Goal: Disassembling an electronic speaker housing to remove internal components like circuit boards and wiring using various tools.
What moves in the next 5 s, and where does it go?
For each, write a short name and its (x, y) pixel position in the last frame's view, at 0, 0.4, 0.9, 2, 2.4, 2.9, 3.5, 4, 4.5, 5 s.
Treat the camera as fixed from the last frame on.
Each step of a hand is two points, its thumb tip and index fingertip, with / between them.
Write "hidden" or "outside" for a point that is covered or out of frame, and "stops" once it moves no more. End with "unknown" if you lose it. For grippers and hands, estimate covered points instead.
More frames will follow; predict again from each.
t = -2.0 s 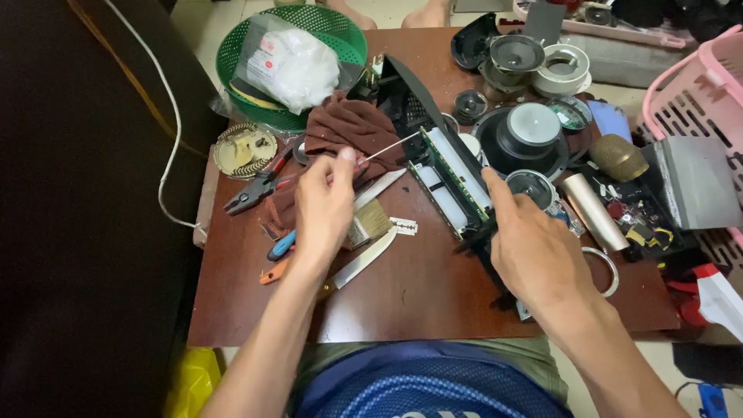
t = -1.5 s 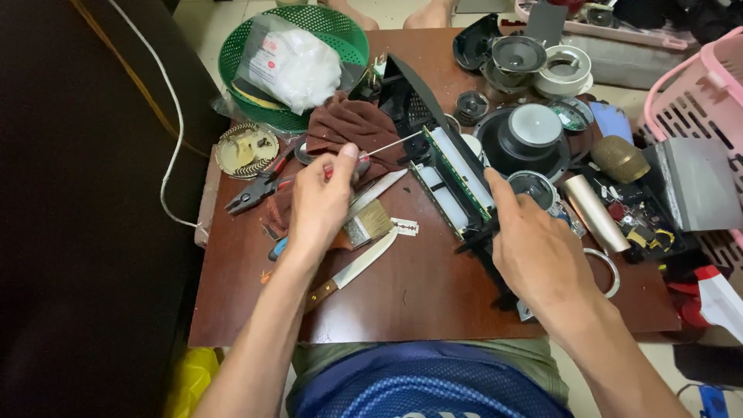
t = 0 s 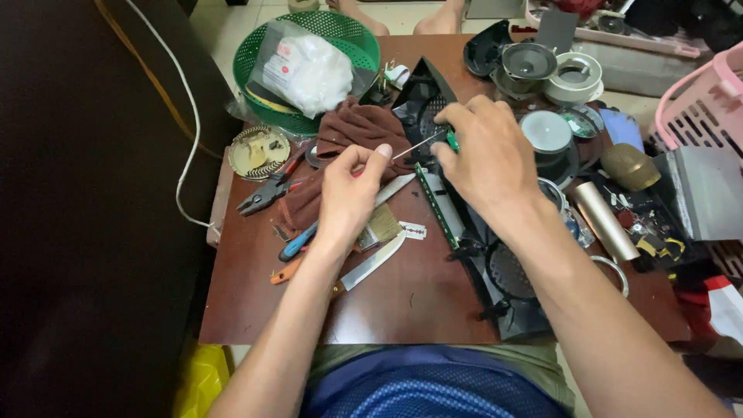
black plastic speaker housing: (474, 211) (473, 206) (464, 209) (459, 196) (459, 196) (458, 199) (458, 195) (467, 207) (475, 215) (481, 205)
red-handled screwdriver: (385, 161) (358, 185) (362, 199) stops
narrow green circuit board strip: (453, 142) (468, 164) (467, 166) (445, 174) (446, 172) (445, 171) (444, 169) (473, 176) (474, 168) (481, 173)
left hand: (386, 154)/(385, 166) (372, 174)/(363, 183) (423, 147)/(420, 145) (435, 140)/(437, 154) (434, 140)/(430, 150) (435, 133)/(438, 155) (426, 139)/(439, 169) (461, 174)/(465, 187) (473, 181)/(474, 197) (478, 173)/(468, 194)
right hand: (443, 150)/(439, 122) (452, 147)/(447, 114) (458, 185)/(481, 160) (449, 203)/(473, 162) (453, 201)/(476, 163) (453, 200)/(474, 164) (447, 196)/(473, 159) (461, 188)/(455, 164) (486, 191)/(475, 182) (624, 193)/(627, 193)

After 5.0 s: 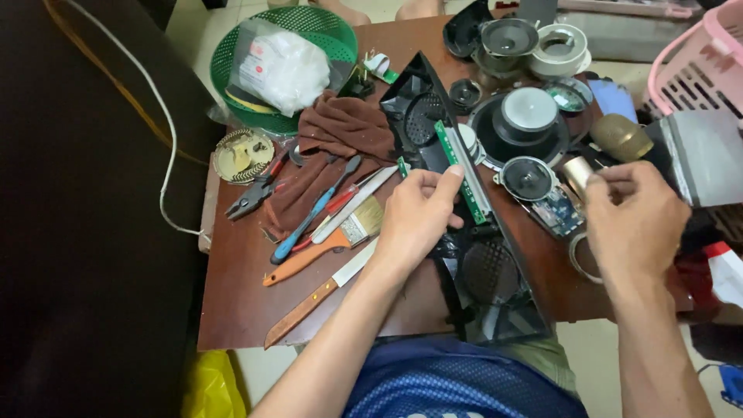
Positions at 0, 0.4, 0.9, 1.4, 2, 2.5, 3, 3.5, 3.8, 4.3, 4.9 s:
black plastic speaker housing: (462, 203) (456, 209) (457, 208) (456, 211) (452, 209) (447, 206) (442, 199) (434, 206) (434, 205) (431, 204) (430, 192)
narrow green circuit board strip: (460, 172) (455, 178) (448, 171) (446, 177) (442, 165) (403, 182) (410, 221) (416, 237) (417, 236) (413, 242) (412, 229)
left hand: (456, 171)/(449, 193) (485, 196)/(462, 215) (464, 191)/(461, 207) (464, 184)/(463, 194) (451, 189)/(454, 196) (427, 175)/(420, 181) (435, 200)/(401, 190) (428, 214)/(414, 203) (430, 215)/(415, 202) (419, 211)/(413, 204) (417, 198)/(409, 193)
right hand: (603, 184)/(606, 184) (638, 207)/(641, 214) (473, 178)/(473, 174) (482, 175)/(470, 172) (471, 179)/(462, 173) (479, 183)/(468, 175) (478, 188)/(462, 180) (464, 211)/(473, 200) (469, 212)/(470, 201) (449, 207)/(461, 193) (472, 198)/(471, 191)

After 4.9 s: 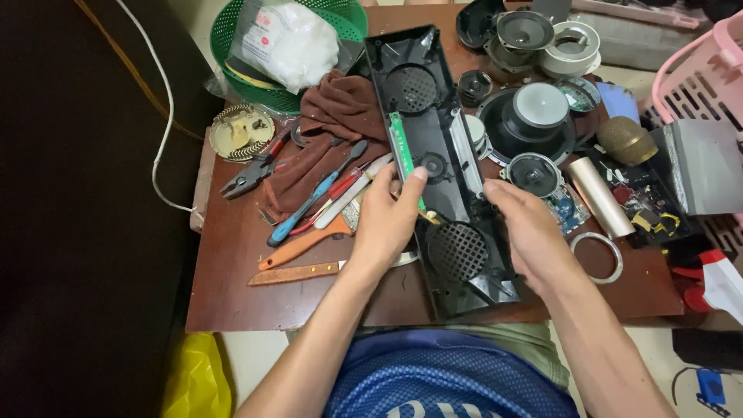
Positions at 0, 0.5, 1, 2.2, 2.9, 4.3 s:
black plastic speaker housing: (439, 172) (437, 165) (433, 149) (428, 154) (427, 153) (430, 148)
narrow green circuit board strip: (418, 210) (388, 207) (402, 210) (412, 133) (416, 128) (416, 128)
left hand: (426, 177)/(417, 172) (381, 184)/(338, 151) (417, 201)/(391, 186) (405, 212)/(401, 206) (415, 206)/(399, 162) (410, 196)/(397, 164)
right hand: (484, 180)/(482, 173) (483, 177)/(480, 169) (476, 149)/(472, 148) (431, 184)/(453, 134) (419, 182)/(418, 176) (418, 177)/(416, 181)

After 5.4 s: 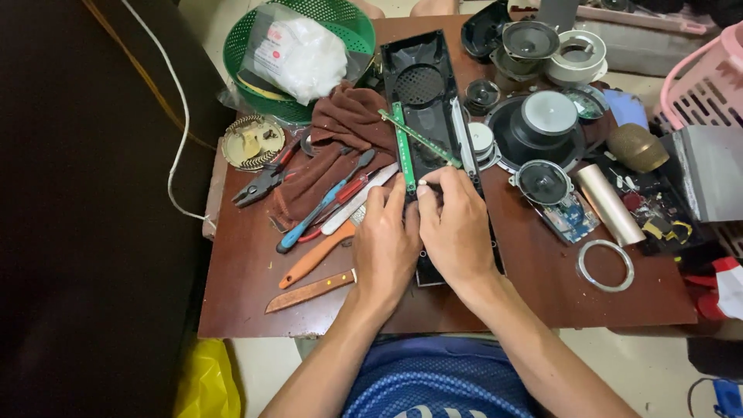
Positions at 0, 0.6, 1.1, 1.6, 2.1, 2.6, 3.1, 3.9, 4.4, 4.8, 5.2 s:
black plastic speaker housing: (434, 160) (432, 153) (431, 157) (434, 164) (440, 170) (451, 160) stops
red-handled screwdriver: (353, 189) (353, 189) (353, 189) (353, 189) (339, 206) (347, 212) (389, 200) (408, 194) (406, 193) (399, 185) (396, 185)
narrow green circuit board strip: (420, 138) (352, 165) (278, 133) (284, 152) stops
left hand: (416, 207)/(403, 174) (372, 170)/(376, 173) (302, 146)/(285, 142) (345, 208)/(332, 194) (347, 210)/(334, 205) (359, 217)/(351, 213) (395, 201)/(393, 190) (420, 193)/(422, 185) (418, 194)/(420, 184) (406, 185)/(405, 188) (400, 178)/(397, 178)
right hand: (423, 190)/(424, 184) (362, 264)/(358, 245) (415, 204)/(424, 188) (415, 236)/(438, 217) (474, 205)/(515, 185) (490, 193)/(491, 189) (508, 188)/(518, 158) (499, 201)/(487, 143) (496, 203)/(484, 148) stops

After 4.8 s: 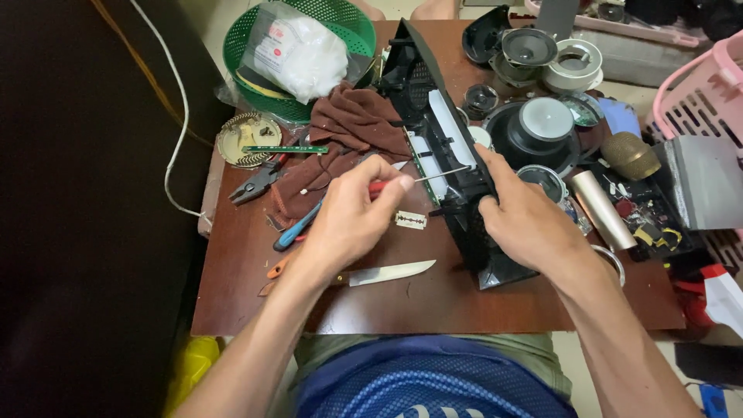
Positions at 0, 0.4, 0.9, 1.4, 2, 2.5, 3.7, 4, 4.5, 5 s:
left hand: (404, 184)/(403, 187) (398, 177)/(395, 177) (381, 168)/(381, 205) (382, 172)/(387, 198) (373, 165)/(378, 185) (375, 166)/(387, 188) (380, 165)/(391, 215) (393, 200)/(395, 183) (383, 161)/(389, 209) (382, 164)/(379, 187)
right hand: (492, 202)/(483, 149) (490, 202)/(484, 152) (485, 204)/(482, 155) (485, 200)/(481, 151) (478, 202)/(482, 156) (463, 196)/(479, 158) (450, 180)/(481, 159) (455, 180)/(484, 160) (449, 183)/(482, 161) (445, 184)/(480, 161)

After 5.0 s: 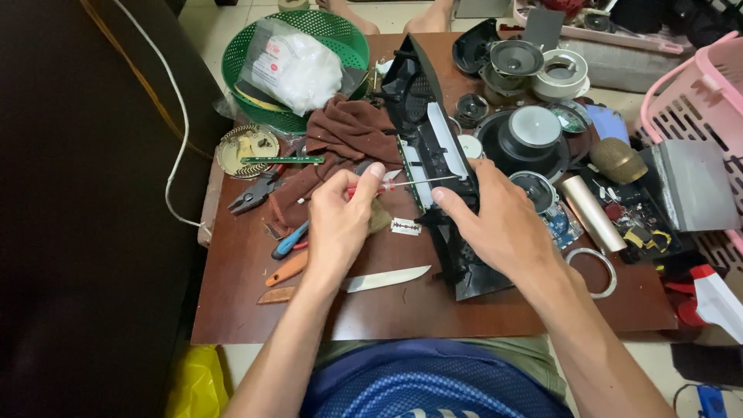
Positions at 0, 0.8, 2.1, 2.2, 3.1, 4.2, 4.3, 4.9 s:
red-handled screwdriver: (388, 186) (402, 189) (445, 176) (445, 177) (458, 189) (425, 196) (424, 196) (432, 198)
left hand: (377, 171)/(374, 194) (429, 192)/(419, 209) (462, 179)/(462, 195) (462, 180)/(463, 193) (468, 194)/(453, 211) (456, 200)/(457, 201) (456, 198)/(457, 202) (466, 194)/(464, 195)
right hand: (438, 191)/(471, 168) (445, 186)/(476, 168) (458, 211)/(479, 179) (459, 213)/(478, 182) (462, 227)/(470, 209) (466, 214)/(458, 199) (466, 209)/(459, 196) (475, 205)/(472, 196)

